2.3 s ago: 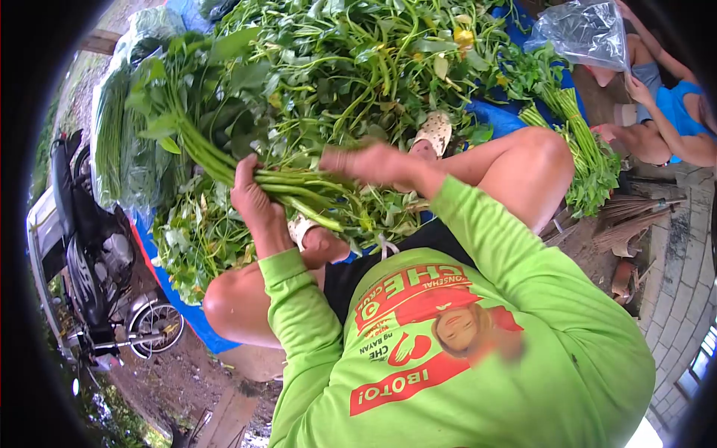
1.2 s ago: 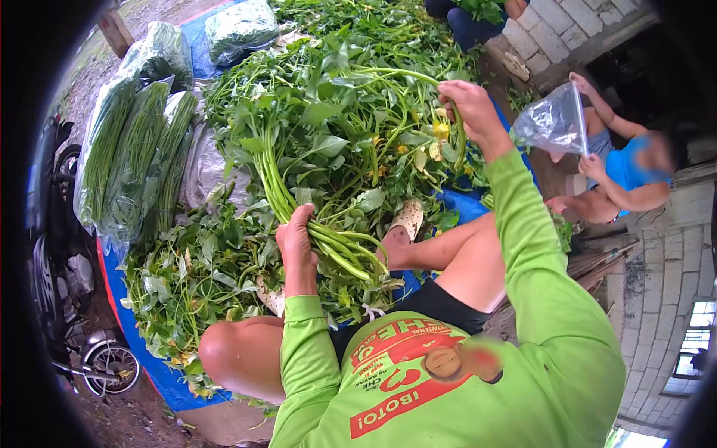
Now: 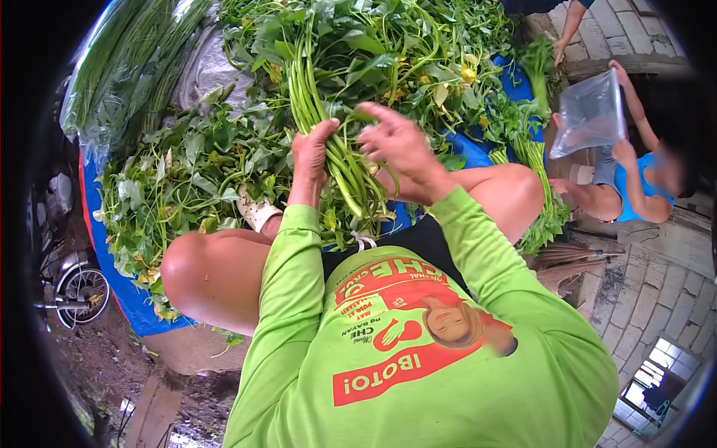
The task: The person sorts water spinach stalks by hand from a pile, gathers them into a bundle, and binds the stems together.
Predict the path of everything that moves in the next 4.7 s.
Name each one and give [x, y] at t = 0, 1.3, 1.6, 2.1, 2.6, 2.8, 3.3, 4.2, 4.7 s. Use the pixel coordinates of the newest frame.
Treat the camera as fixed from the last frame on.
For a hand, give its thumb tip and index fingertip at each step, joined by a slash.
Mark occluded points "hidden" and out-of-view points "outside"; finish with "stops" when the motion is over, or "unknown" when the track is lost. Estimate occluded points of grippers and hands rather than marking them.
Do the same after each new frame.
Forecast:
bundle of water spinach stalks: [310, 112] [294, 96] [286, 91] [299, 90] [250, 84] [254, 81] [264, 82] [324, 102] [326, 110]
thick water spinach stalk: hidden hidden hidden hidden [405, 75] [387, 78] [404, 29] [356, 58] [405, 51]
left hand: [335, 122]/[334, 125] [315, 112]/[320, 114] [313, 110]/[316, 111] [326, 115]/[324, 111] [280, 95]/[281, 103] [284, 97]/[283, 105] [291, 94]/[288, 103] [351, 114]/[350, 119] [355, 125]/[356, 131]
right hand: [366, 129]/[358, 125] [390, 204]/[393, 204] [394, 182]/[393, 182] [354, 126]/[348, 112] [407, 85]/[404, 86] [370, 96]/[372, 106] [401, 42]/[396, 45] [357, 77]/[359, 64] [406, 60]/[401, 62]

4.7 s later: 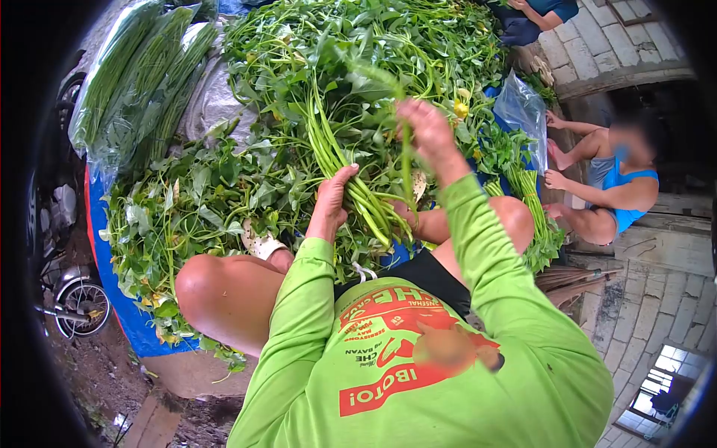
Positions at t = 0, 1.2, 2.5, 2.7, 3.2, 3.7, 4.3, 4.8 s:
bundle of water spinach stalks: [327, 151] [328, 152] [270, 120] [284, 129] [293, 124] [314, 138] [323, 159] [320, 150]
thick water spinach stalk: [399, 95] [344, 158] hidden hidden hidden hidden hidden hidden
leafy water spinach stalk: hidden hidden [405, 102] [392, 95] [445, 49] [394, 52] [339, 161] hidden
left hand: [354, 166]/[355, 171] [352, 169]/[350, 171] [302, 137]/[305, 141] [310, 144]/[308, 150] [323, 141]/[321, 148] [339, 157]/[336, 162] [337, 164]/[345, 175] [340, 182]/[334, 183]
right hand: [400, 104]/[396, 105] [352, 180]/[352, 185] [396, 112]/[394, 111] [395, 106]/[394, 104] [458, 63]/[451, 63] [410, 92]/[411, 77] [349, 196]/[351, 193] [347, 192]/[354, 173]

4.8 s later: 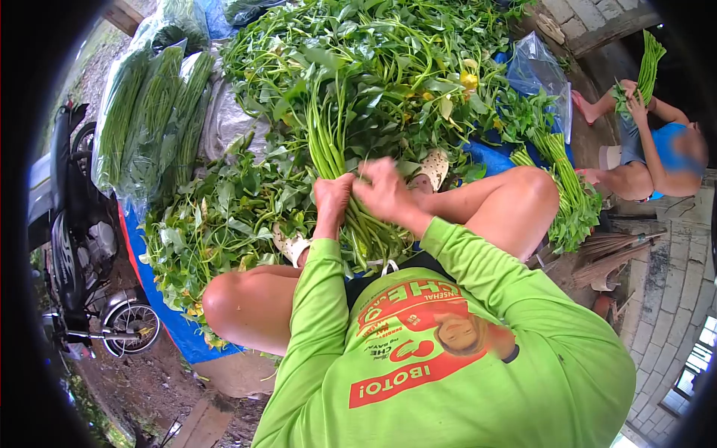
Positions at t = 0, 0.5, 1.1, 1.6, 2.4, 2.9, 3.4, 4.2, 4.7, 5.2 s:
bundle of water spinach stalks: [327, 148] [301, 145] [261, 139] [241, 146] [207, 169] [221, 161] [275, 140] [216, 178] [159, 216] [157, 235]
arched water spinach stalk: hidden hidden hidden hidden [417, 84] [390, 51] outside hidden hidden hidden
thin water spinach sprig with yellow leaf: hidden hidden hidden hidden hidden hidden hidden [375, 182] [354, 158] [338, 152]
left hand: [351, 175]/[347, 177] [331, 167]/[331, 170] [300, 151]/[302, 155] [277, 152]/[278, 157] [229, 158]/[230, 163] [249, 153]/[253, 157] [313, 145]/[313, 149] [250, 171]/[244, 170] [159, 204]/[166, 200] [156, 229]/[161, 219]
right hand: [357, 184]/[362, 164] [328, 60]/[331, 68] [366, 193]/[360, 179] [374, 209]/[363, 210] [393, 107]/[395, 103] [414, 58]/[412, 68] [436, 18]/[424, 8] [382, 171]/[381, 168] [377, 168]/[380, 170] [359, 155]/[353, 157]

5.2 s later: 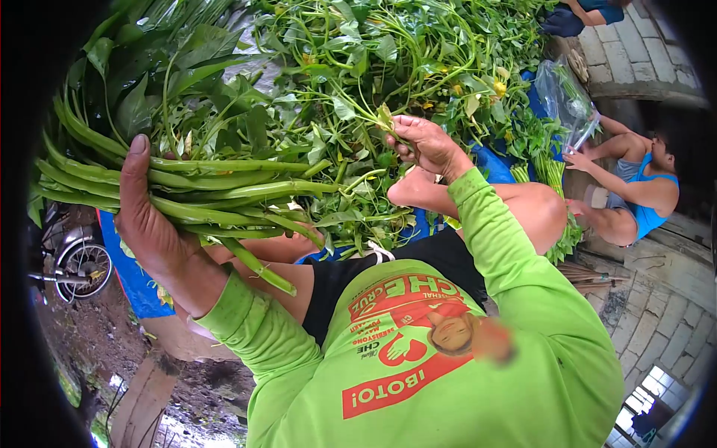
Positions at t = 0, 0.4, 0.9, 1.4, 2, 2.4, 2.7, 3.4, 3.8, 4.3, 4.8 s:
bundle of water spinach stalks: [134, 162] [132, 172] [127, 180] [126, 155] [267, 83] [335, 95] [338, 111] [280, 81] [301, 75] [281, 83] [281, 79]
thin water spinach sprig with yellow leaf: [370, 115] [358, 130] hidden hidden hidden hidden hidden hidden hidden hidden hidden
short water spinach stalk: hidden hidden [344, 116] [352, 110] [483, 27] [360, 71] [359, 96] hidden hidden hidden hidden
left hand: [136, 153]/[145, 140] [138, 155]/[147, 146] [127, 181]/[133, 165] [141, 142]/[153, 143] [309, 89]/[306, 95] [365, 109]/[366, 111] [361, 128]/[363, 129] [319, 90]/[317, 96] [338, 89]/[335, 96] [320, 95]/[318, 101] [317, 92]/[317, 99]
right hand: [394, 126]/[384, 126] [376, 137]/[364, 124] [350, 135]/[348, 133] [363, 132]/[368, 129] [496, 86]/[496, 76] [378, 117]/[380, 114] [375, 146]/[374, 144] [415, 90]/[419, 96] [420, 86]/[422, 85] [367, 103]/[368, 110] [445, 81]/[435, 84]

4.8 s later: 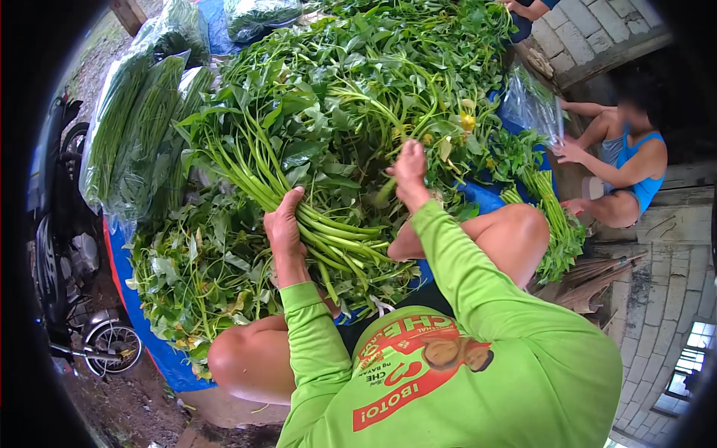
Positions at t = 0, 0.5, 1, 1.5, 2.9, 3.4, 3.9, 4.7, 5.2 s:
bundle of water spinach stalks: [263, 183] [317, 172] [323, 176] [325, 172] [336, 188] [318, 176] [304, 164] [250, 184] [257, 164]
long water spinach stalk with yellowish leaf: [403, 140] [444, 44] [397, 59] outside [351, 187] hidden hidden hidden hidden
long curved water spinach stalk: hidden hidden hidden hidden hidden hidden hidden [442, 124] [426, 110]
left hand: [296, 188]/[298, 193] [349, 187]/[349, 190] [356, 191]/[356, 195] [356, 186]/[358, 189] [362, 197]/[362, 201] [347, 181]/[348, 186] [334, 179]/[334, 181] [281, 189]/[282, 194] [286, 168]/[287, 174]
right hand: [409, 141]/[401, 145] [469, 66]/[464, 66] [412, 66]/[413, 74] outside [368, 224]/[369, 223] [386, 244]/[384, 232] [381, 205]/[382, 197] [378, 239]/[375, 232] [384, 129]/[386, 129]

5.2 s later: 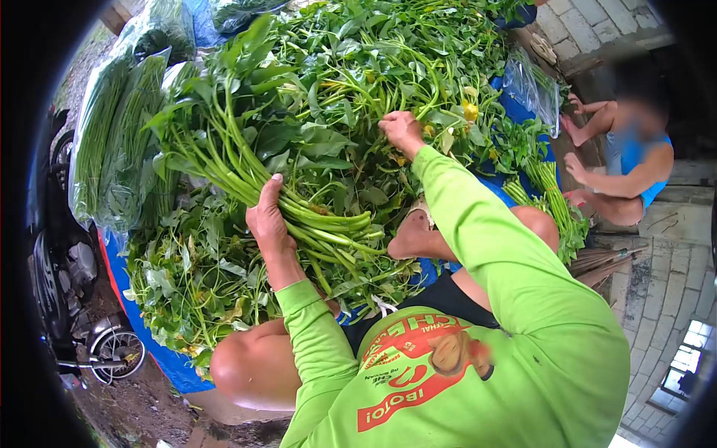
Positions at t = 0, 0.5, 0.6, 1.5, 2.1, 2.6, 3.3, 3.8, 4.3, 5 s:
bundle of water spinach stalks: [243, 174] [266, 174] [272, 172] [315, 189] [285, 184] [287, 181] [205, 206] [215, 190] [224, 182] [233, 167]
long curved water spinach stalk: [428, 103] [402, 82] [420, 54] [328, 178] hidden hidden hidden hidden hidden hidden
left hand: [274, 176]/[276, 181] [295, 178]/[299, 184] [303, 179]/[304, 182] [338, 193]/[346, 191] [314, 187]/[318, 189] [320, 190]/[318, 189] [237, 198]/[239, 197] [246, 182]/[250, 185] [254, 182]/[260, 187] [266, 174]/[267, 178]
right hand: [382, 122]/[383, 122] [406, 89]/[405, 90] [423, 75]/[421, 73] [347, 188]/[352, 190] [389, 235]/[391, 230] [351, 217]/[348, 205] [368, 181]/[368, 165] [337, 111]/[383, 85] [364, 101]/[402, 96] [349, 101]/[388, 84]

